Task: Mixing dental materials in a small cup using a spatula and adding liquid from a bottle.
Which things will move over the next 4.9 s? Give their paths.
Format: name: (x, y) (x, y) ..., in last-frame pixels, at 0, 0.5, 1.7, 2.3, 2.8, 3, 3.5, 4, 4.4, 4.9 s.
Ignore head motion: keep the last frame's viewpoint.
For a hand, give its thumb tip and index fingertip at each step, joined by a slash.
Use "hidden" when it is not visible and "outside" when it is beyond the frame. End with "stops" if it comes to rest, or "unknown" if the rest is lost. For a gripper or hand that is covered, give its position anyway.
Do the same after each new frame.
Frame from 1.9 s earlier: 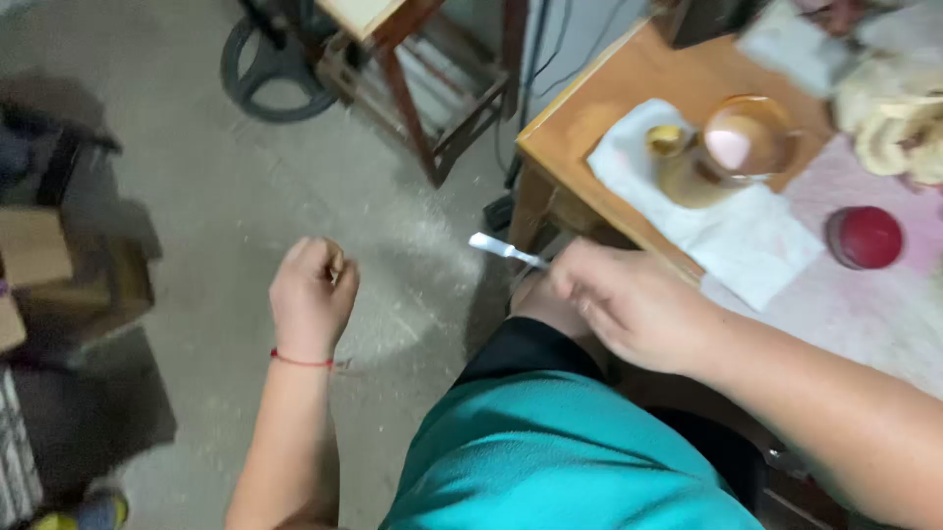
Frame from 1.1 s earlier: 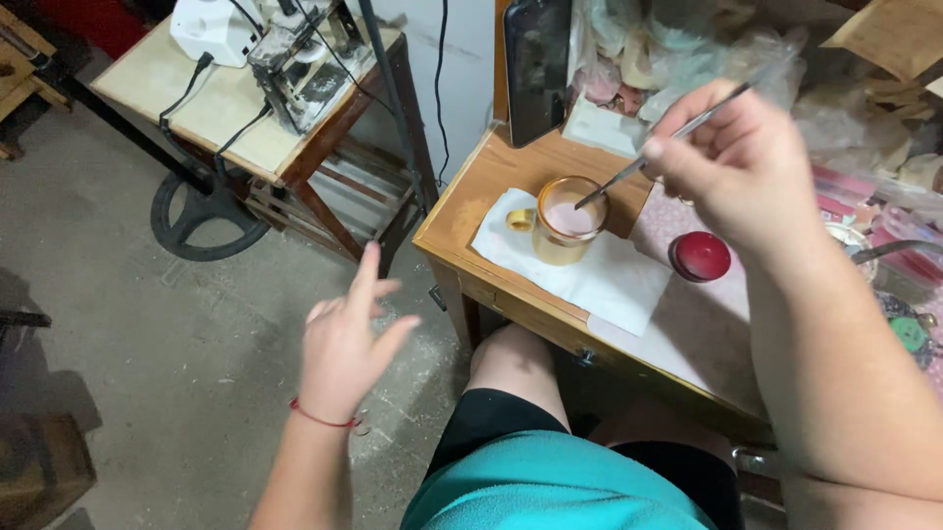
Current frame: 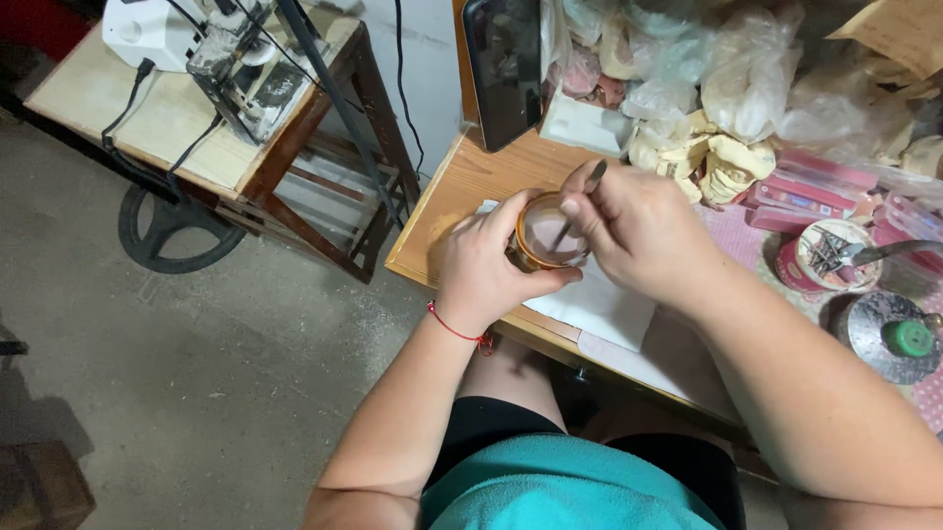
metal dental spatula: (579, 205) (589, 205) (581, 204) (575, 205) (587, 192) (596, 197) (573, 211) (594, 193) (582, 195) (589, 206)
right hand: (565, 198)/(570, 202) (580, 180)/(587, 198) (568, 197)/(574, 212) (563, 197)/(575, 214) (583, 177)/(586, 192) (593, 175)/(601, 189) (559, 198)/(581, 224) (587, 178)/(597, 193) (570, 186)/(583, 209) (576, 189)/(588, 221)

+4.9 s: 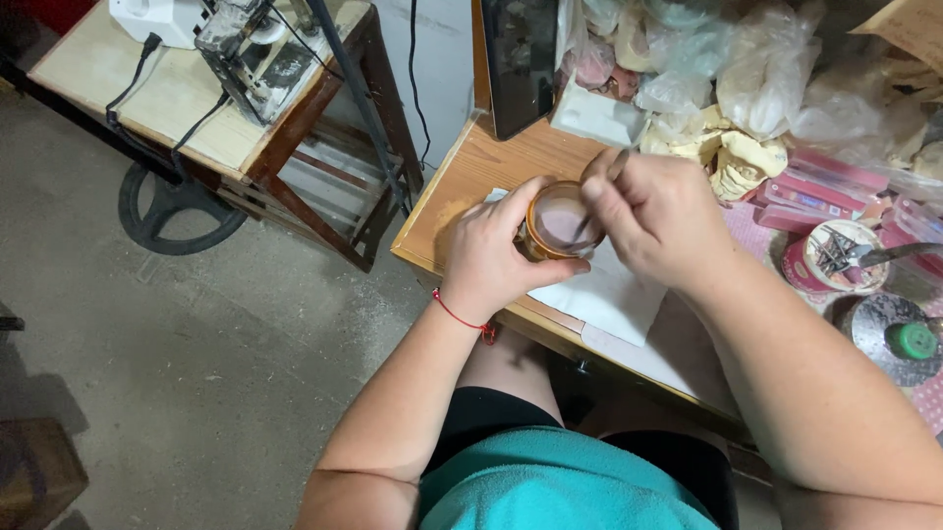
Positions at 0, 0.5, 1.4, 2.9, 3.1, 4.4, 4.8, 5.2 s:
metal dental spatula: (601, 194) (592, 187) (592, 189) (608, 188) (586, 194) (608, 190) (677, 273) (704, 353)
small amber cup with handle: (561, 224) (560, 223) (561, 224) (561, 223) (558, 223) (561, 226) (568, 230) (576, 240)
left hand: (581, 268)/(547, 183) (581, 268)/(549, 184) (579, 267)/(549, 184) (580, 267)/(546, 182) (582, 268)/(550, 182) (575, 271)/(548, 187) (592, 279)/(555, 188) (601, 294)/(563, 202)
right hand: (590, 177)/(600, 210) (585, 176)/(598, 202) (580, 178)/(597, 202) (608, 166)/(613, 187) (581, 182)/(594, 208) (605, 174)/(606, 193) (675, 290)/(706, 283) (697, 351)/(673, 327)

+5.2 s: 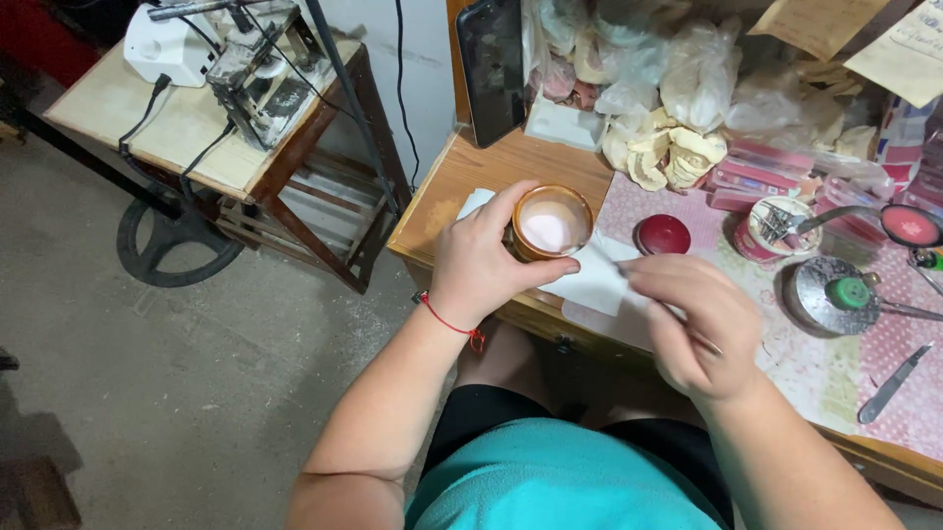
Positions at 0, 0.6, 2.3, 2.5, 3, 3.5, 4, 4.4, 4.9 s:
metal dental spatula: (656, 294) (708, 247) (677, 302) (669, 301) (664, 297) (671, 296) (669, 300) stops
small amber cup with handle: (550, 224) (566, 218) (569, 230) stops
brown glass bottle: hidden hidden hidden (496, 174) (485, 203) (479, 233) (509, 272) (516, 286) (474, 229)
black bottle cap: hidden hidden hidden (493, 138) (489, 174) (505, 198) hidden hidden hidden
left hand: (574, 268)/(535, 189) (583, 264)/(556, 189) unknown
right hand: (653, 300)/(633, 282) (684, 298)/(693, 246) (691, 310)/(683, 305) (698, 305)/(693, 301) (683, 306)/(674, 304) (484, 202)/(521, 180) (534, 272)/(512, 235) (549, 277)/(541, 252) (698, 296)/(710, 298)

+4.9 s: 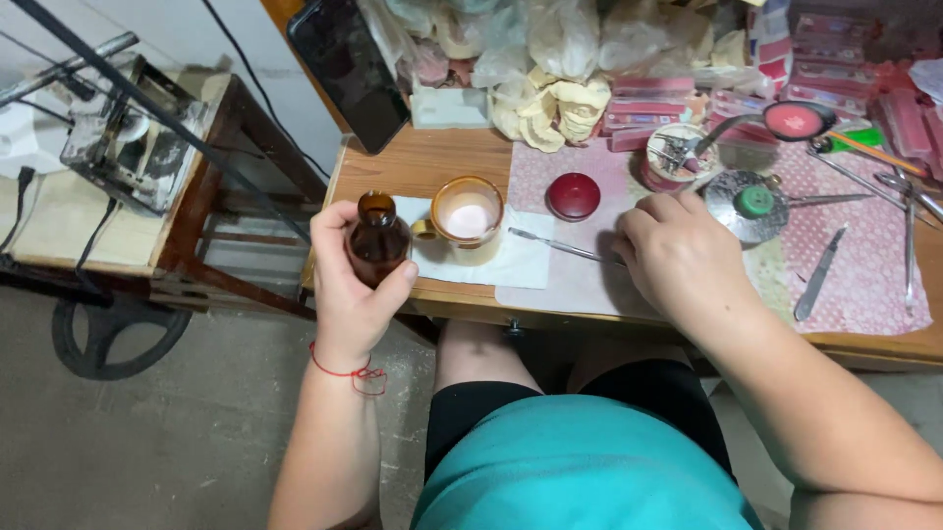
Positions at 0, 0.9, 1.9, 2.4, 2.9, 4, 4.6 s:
metal dental spatula: (597, 258) (575, 140) (495, 102) (489, 109) (487, 113) (486, 113) (483, 125)
brown glass bottle: (377, 243) (395, 220) (411, 194) (404, 190) (403, 190) (406, 181) (405, 179)
left hand: (412, 266)/(356, 213) (413, 246)/(380, 186) (420, 224)/(395, 169) (409, 221)/(392, 160) (401, 220)/(390, 163) (400, 214)/(396, 158) (390, 211)/(396, 153)
right hand: (621, 241)/(632, 241) (564, 137)/(553, 128) (479, 99)/(491, 116) (478, 113)/(484, 116) stops

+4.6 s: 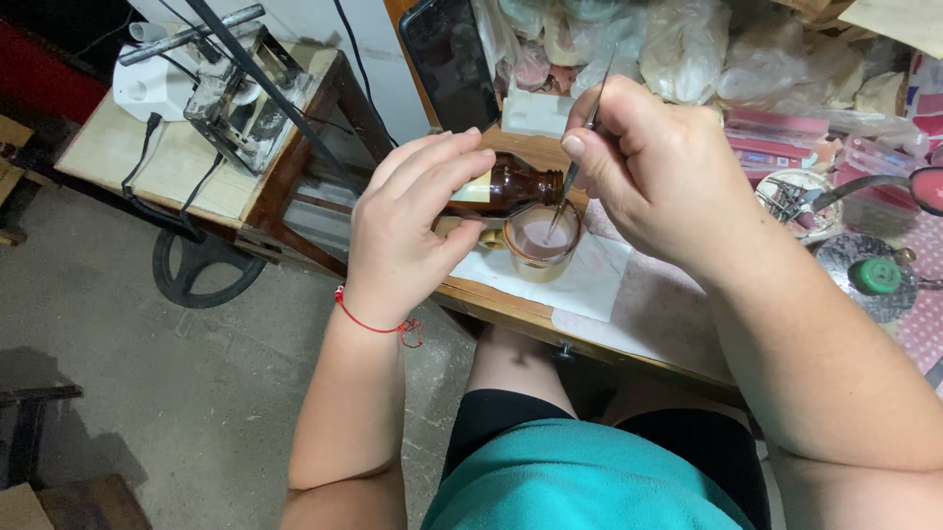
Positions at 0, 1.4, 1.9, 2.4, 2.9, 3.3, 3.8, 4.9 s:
metal dental spatula: (584, 144) (585, 141) (585, 141) (586, 140) (585, 141) (586, 140) (591, 135) (571, 179)
brown glass bottle: (491, 185) (494, 184) (495, 185) (495, 184) (494, 184) (495, 183) (481, 184) (488, 154)
left hand: (469, 215)/(487, 160) (457, 211)/(489, 159) (457, 211)/(489, 159) (456, 209)/(489, 158) (455, 211)/(490, 159) (458, 209)/(490, 158) (473, 216)/(475, 154) (507, 184)/(480, 119)
right hand: (574, 136)/(589, 139) (571, 138)/(588, 142) (573, 138)/(589, 141) (574, 137)/(588, 139) (574, 137)/(585, 141) (574, 136)/(588, 141) (578, 133)/(590, 138) (568, 185)/(559, 184)

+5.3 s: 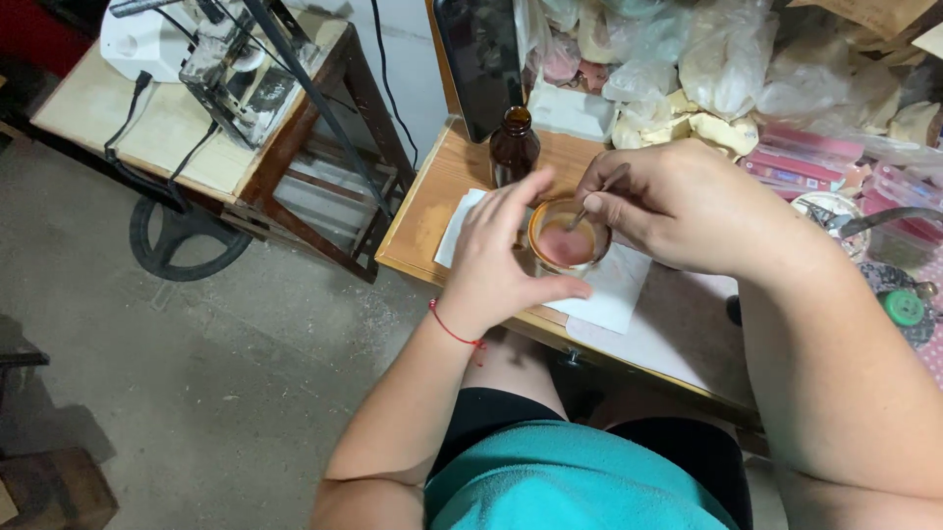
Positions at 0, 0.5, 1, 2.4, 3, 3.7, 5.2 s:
metal dental spatula: (597, 197) (603, 207) (643, 170) (624, 192) (624, 192) (624, 160) (646, 145)
brown glass bottle: (514, 149) (514, 149) (514, 149) (514, 149) (514, 149) (514, 149) (520, 193)
left hand: (588, 290)/(548, 172) (593, 291)/(555, 196) (593, 294)/(557, 198) (596, 279)/(545, 196) (593, 286)/(545, 195) (509, 173)/(476, 112) (519, 223)/(518, 156)
right hand: (588, 204)/(587, 203) (595, 211)/(596, 221) (629, 166)/(628, 181) (618, 194)/(612, 195) (617, 200)/(616, 200) (615, 160)/(620, 160) (637, 138)/(637, 145)

